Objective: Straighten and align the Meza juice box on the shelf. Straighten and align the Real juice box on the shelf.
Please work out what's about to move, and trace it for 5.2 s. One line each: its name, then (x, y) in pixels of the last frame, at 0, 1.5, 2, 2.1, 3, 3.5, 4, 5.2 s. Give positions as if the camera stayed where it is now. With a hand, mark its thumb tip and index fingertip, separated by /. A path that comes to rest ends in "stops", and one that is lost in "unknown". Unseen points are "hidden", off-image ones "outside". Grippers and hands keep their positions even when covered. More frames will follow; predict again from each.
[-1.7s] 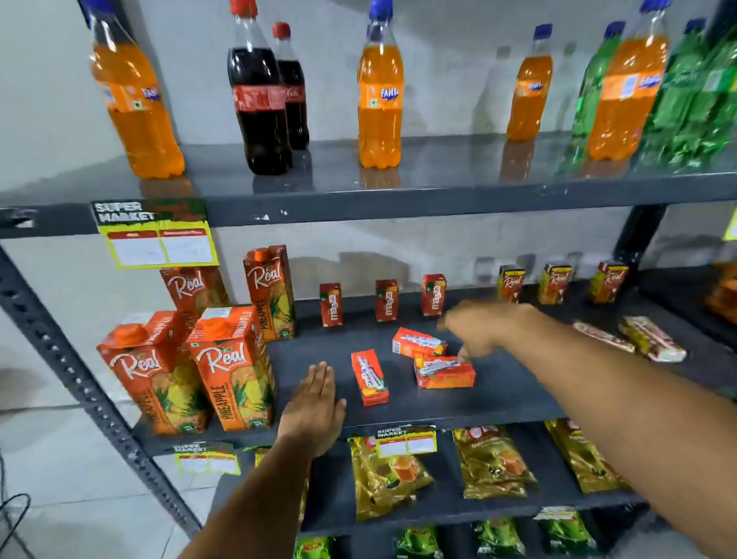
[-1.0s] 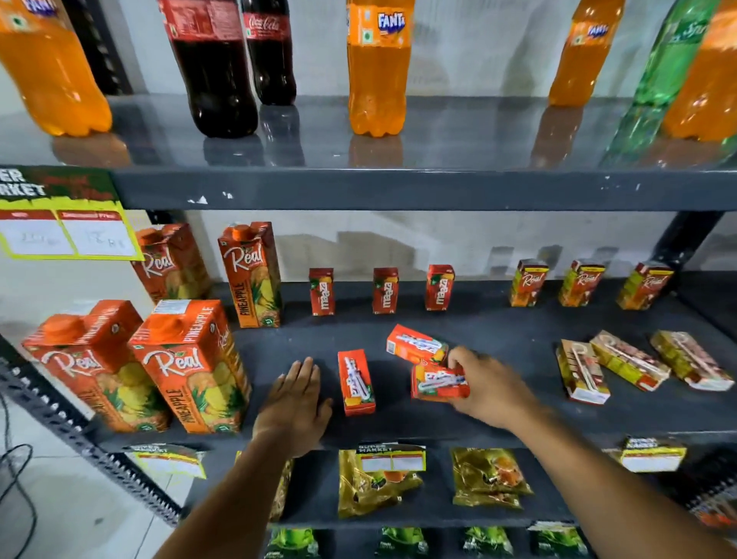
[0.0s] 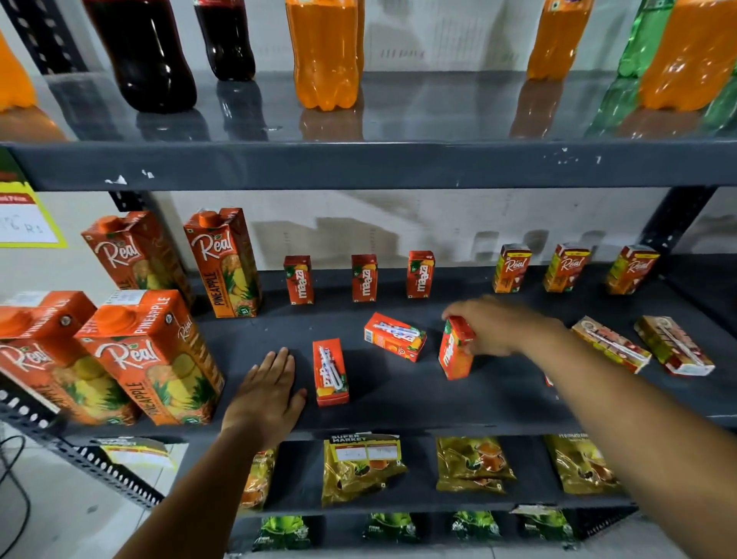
small red Maaza juice box: (330, 371) (330, 371) (330, 371) (330, 371) (322, 349) (330, 358) (330, 355) (340, 349)
left hand: (304, 386)/(289, 349) (304, 388)/(290, 351) (305, 388)/(289, 351) (305, 388)/(289, 351) (301, 384)/(289, 350) (300, 383)/(289, 350) (299, 384)/(289, 352) (538, 398)/(517, 361)
right hand: (462, 346)/(448, 326) (392, 338)/(392, 335) (380, 333)/(404, 317) (371, 326)/(405, 318) (334, 339)/(328, 331) (320, 343)/(318, 337) (299, 325)/(336, 327) (544, 372)/(570, 366)

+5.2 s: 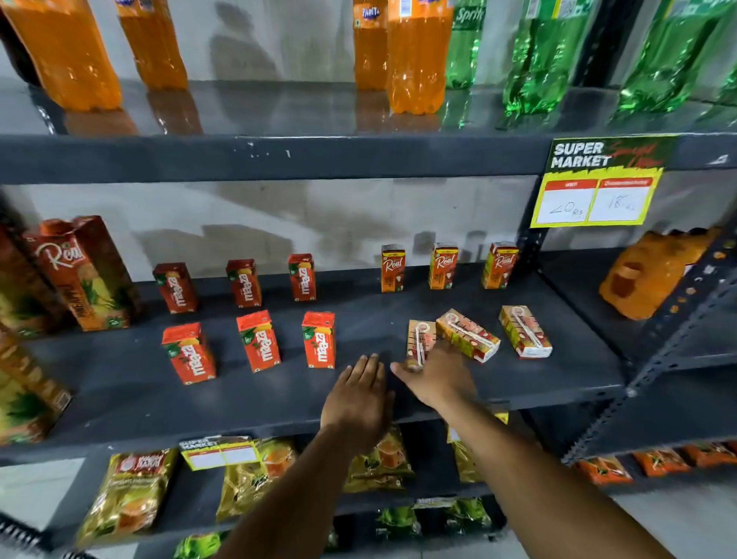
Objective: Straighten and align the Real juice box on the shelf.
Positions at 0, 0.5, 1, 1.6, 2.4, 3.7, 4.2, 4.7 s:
small Real juice box: (420, 342) (418, 334) (417, 327) stops
small Real juice box: (468, 335) (468, 335) (468, 335) (460, 332) (467, 321) (473, 316) stops
small Real juice box: (525, 331) (525, 331) (525, 331) (525, 331) (525, 331) (525, 331) (522, 330) (527, 310)
right hand: (398, 363)/(428, 356) (423, 313)/(401, 310) (412, 321)/(415, 298) (462, 361)/(480, 343) (482, 310)/(458, 297) (516, 303)/(557, 304) (513, 345)/(543, 348) (543, 307)/(528, 290)

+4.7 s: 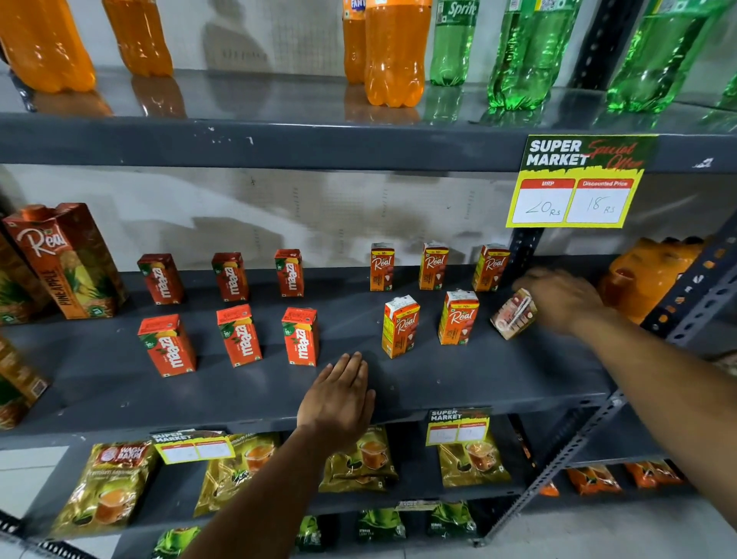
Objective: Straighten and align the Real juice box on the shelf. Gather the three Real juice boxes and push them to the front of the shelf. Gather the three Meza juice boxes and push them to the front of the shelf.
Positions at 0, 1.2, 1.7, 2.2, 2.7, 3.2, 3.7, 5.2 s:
small red Maaza juice box: (301, 337) (301, 337) (301, 337) (301, 337) (301, 337) (301, 337) (301, 337) (290, 323)
small red Maaza juice box: (168, 345) (168, 345) (168, 345) (168, 345) (168, 345) (168, 345) (168, 345) (195, 339)
small Real juice box: (400, 326) (400, 326) (413, 319) (433, 320) (451, 363) (452, 366) (451, 362) (433, 361)
small Real juice box: (458, 317) (458, 317) (458, 317) (463, 320) (486, 363) (488, 368) (484, 364) (440, 368)
small Real juice box: (515, 313) (517, 318) (502, 316) (491, 316) (518, 360) (522, 363) (519, 359) hidden
left hand: (372, 388)/(363, 354) (376, 386)/(360, 351) (424, 345)/(412, 326) (448, 348)/(430, 322) (467, 395)/(451, 366) (471, 401)/(452, 368) (467, 396)/(443, 362) (210, 367)/(203, 337)
right hand: (529, 311)/(516, 293) (532, 325)/(550, 281) (494, 338)/(491, 319) (468, 355)/(464, 319) (490, 403)/(490, 373) (492, 405)/(492, 375) (488, 400)/(488, 368) (287, 347)/(288, 324)

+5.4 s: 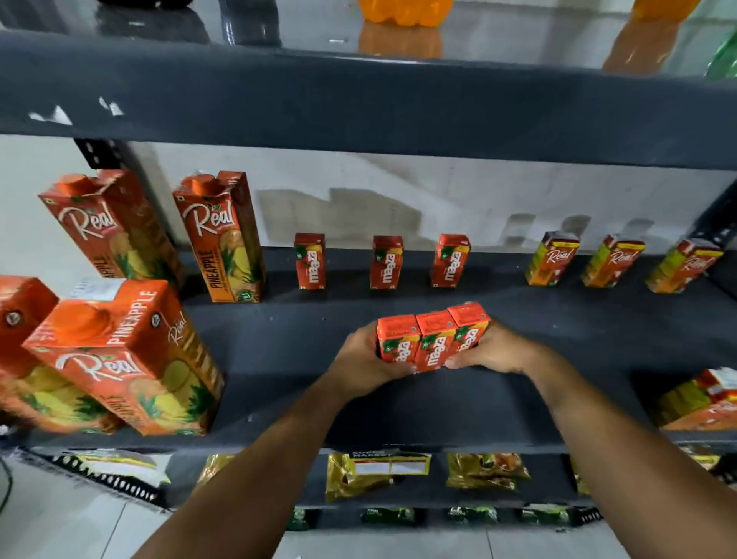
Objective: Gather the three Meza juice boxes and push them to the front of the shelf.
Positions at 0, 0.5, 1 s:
small red Maaza juice box: (468, 330) (454, 386) (446, 395)
small red Maaza juice box: (433, 340) (411, 388) (403, 398)
small red Maaza juice box: (398, 341) (370, 378) (361, 394)
left hand: (412, 374)/(404, 334) (388, 423)/(382, 376) (383, 441)/(369, 384)
right hand: (451, 369)/(442, 338) (415, 428)/(417, 391) (411, 440)/(412, 403)

